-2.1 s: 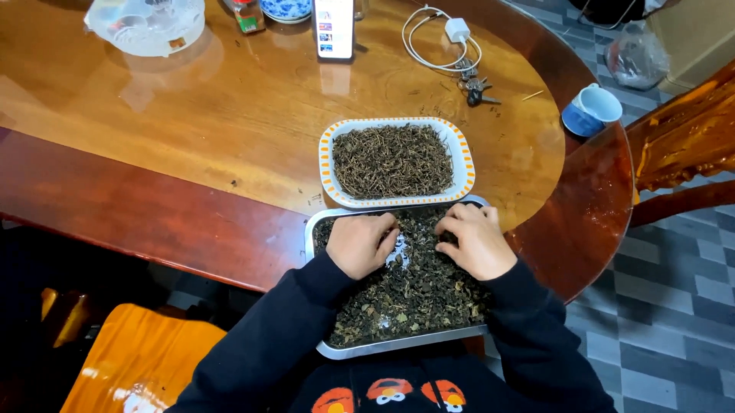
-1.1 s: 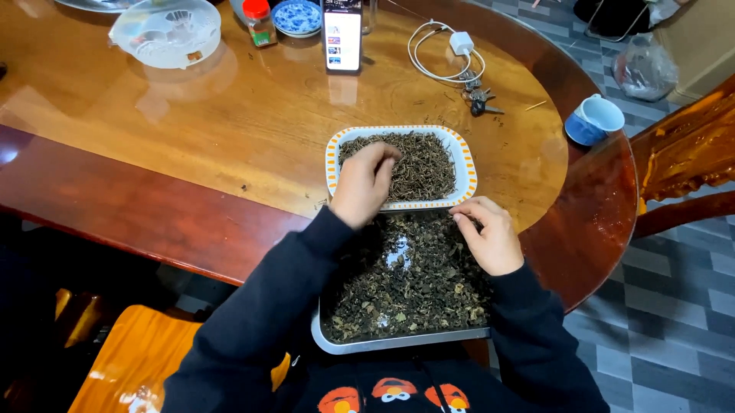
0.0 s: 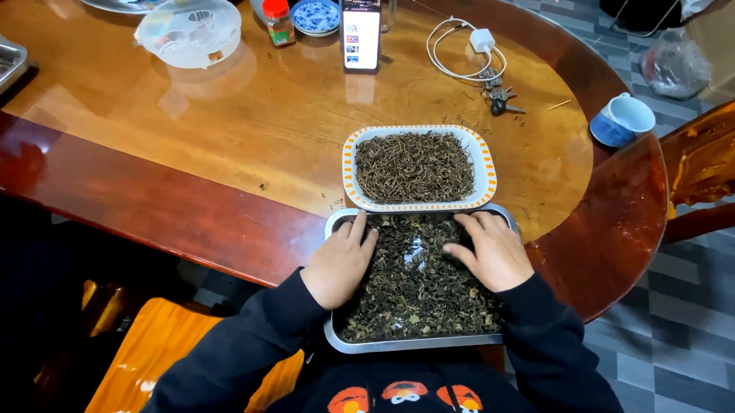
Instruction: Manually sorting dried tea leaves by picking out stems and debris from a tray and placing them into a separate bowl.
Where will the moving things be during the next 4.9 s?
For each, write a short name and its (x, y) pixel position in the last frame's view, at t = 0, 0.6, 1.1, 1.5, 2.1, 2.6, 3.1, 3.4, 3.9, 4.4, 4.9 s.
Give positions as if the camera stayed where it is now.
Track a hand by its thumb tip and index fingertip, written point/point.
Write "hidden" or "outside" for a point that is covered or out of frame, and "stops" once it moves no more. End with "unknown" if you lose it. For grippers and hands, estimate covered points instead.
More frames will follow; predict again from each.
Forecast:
pile of dried green tea leaves: (416, 285) (423, 286) (427, 288) (421, 289) (427, 289) (425, 288) (418, 287) (431, 276) (420, 285) stops
left hand: (359, 264)/(373, 232) (402, 280)/(423, 224) (393, 323)/(420, 293) (376, 259)/(377, 255) (405, 266)/(404, 263) (402, 231)/(397, 236) (403, 229)/(402, 225) (397, 220)/(400, 219) stops
right hand: (448, 244)/(457, 218) (431, 291)/(426, 228) (460, 278)/(450, 260) (466, 271)/(458, 256) (458, 270)/(454, 255) (418, 270)/(416, 268) (423, 289)/(421, 283) (379, 317)/(366, 304) (415, 262)/(408, 252) (397, 288)/(400, 279) (410, 260)/(415, 261)

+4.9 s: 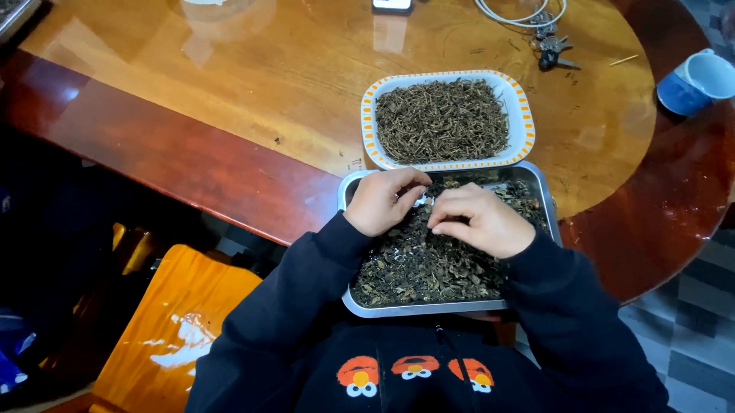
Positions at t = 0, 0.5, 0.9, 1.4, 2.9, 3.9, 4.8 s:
pile of dried green tea leaves: (441, 255) (442, 253) (442, 253) (445, 250) (459, 251) (454, 255) (453, 253)
left hand: (421, 186)/(427, 181) (421, 190)/(426, 187) (420, 193)/(425, 188) (420, 190)/(424, 184) (459, 274)/(455, 272) (453, 224)/(445, 230) (434, 273)/(436, 264)
right hand: (430, 229)/(436, 231) (464, 218)/(459, 218) (471, 205)/(459, 205) (424, 261)/(426, 257) (478, 197)/(487, 198) stops

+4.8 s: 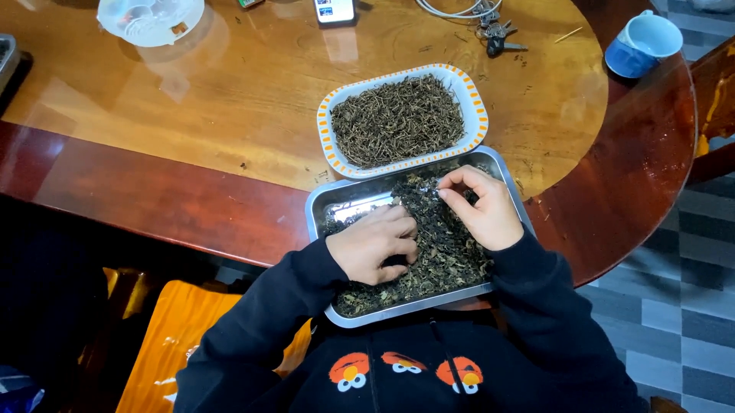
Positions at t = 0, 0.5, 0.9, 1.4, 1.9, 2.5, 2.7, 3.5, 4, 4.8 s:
left hand: (406, 270)/(406, 261) (413, 254)/(401, 245) (413, 255)/(408, 250) (414, 240)/(409, 240) (413, 219)/(411, 217) (431, 227)/(423, 229) (426, 223)/(419, 223) (387, 118)/(398, 105) (402, 146)/(408, 147) (422, 184)/(421, 183)
right hand: (441, 188)/(440, 188) (441, 188)/(441, 189) (440, 189)/(440, 189) (442, 188)/(442, 187) (441, 188)/(442, 187) (441, 186)/(441, 183) (428, 192)/(427, 193) (429, 131)/(418, 120) (433, 164)/(428, 166) (441, 153)/(438, 159)

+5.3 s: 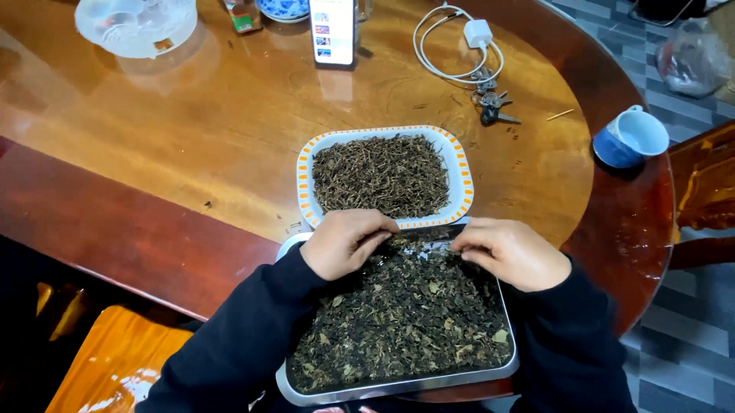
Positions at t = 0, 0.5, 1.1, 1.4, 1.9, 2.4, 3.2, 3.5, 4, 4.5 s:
pile of dried green tea leaves: (402, 315) (402, 315) (402, 315) (402, 315) (402, 315) (397, 325) (394, 328) stops
left hand: (389, 232)/(396, 231) (367, 205)/(375, 188) (408, 265)/(397, 254) (403, 255)/(392, 252) (380, 214)/(379, 210) (380, 303)/(380, 289) (387, 273)/(386, 274) (391, 272)/(390, 270) (389, 273)/(390, 269) (383, 276)/(387, 275)
right hand: (460, 252)/(457, 247) (454, 261)/(459, 262) (410, 255)/(407, 253) (407, 258)/(403, 250) (415, 251)/(404, 238) (419, 248)/(410, 245) (405, 309)/(401, 281) (412, 284)/(415, 280) (400, 304)/(393, 281) (409, 287)/(403, 285)

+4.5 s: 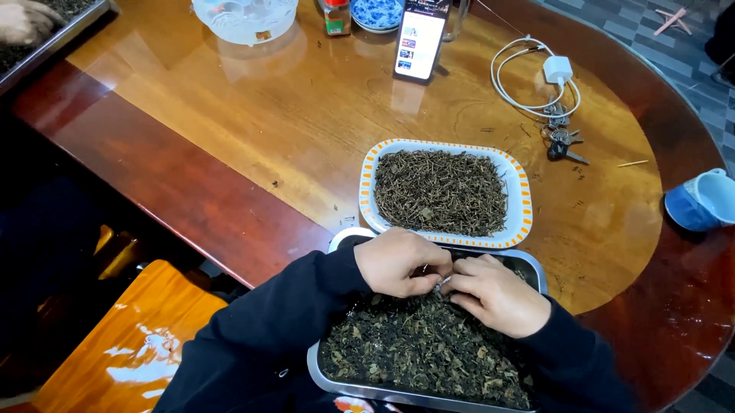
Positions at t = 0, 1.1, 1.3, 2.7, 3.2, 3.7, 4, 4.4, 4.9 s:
left hand: (432, 280)/(436, 280) (408, 296)/(410, 294) (406, 300)/(411, 298) (428, 288)/(425, 290) (413, 290)/(408, 288) (389, 282)/(393, 282) (377, 275)/(387, 274) (348, 261)/(360, 253) (349, 264)/(359, 260)
right hand: (451, 299)/(445, 296) (457, 306)/(450, 297) (458, 306)/(450, 298) (458, 306)/(449, 297) (457, 306)/(449, 296) (456, 304)/(449, 296) (449, 310)/(442, 299) (403, 345)/(353, 294) (438, 318)/(422, 312)

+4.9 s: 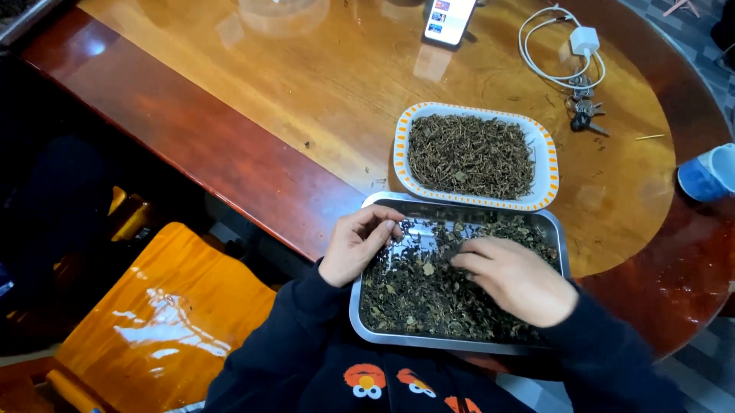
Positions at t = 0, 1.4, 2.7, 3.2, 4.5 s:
right hand: (472, 274)/(456, 269) (461, 285)/(459, 275) (491, 257)/(490, 248) (468, 232)/(473, 235) (522, 259)/(513, 259)

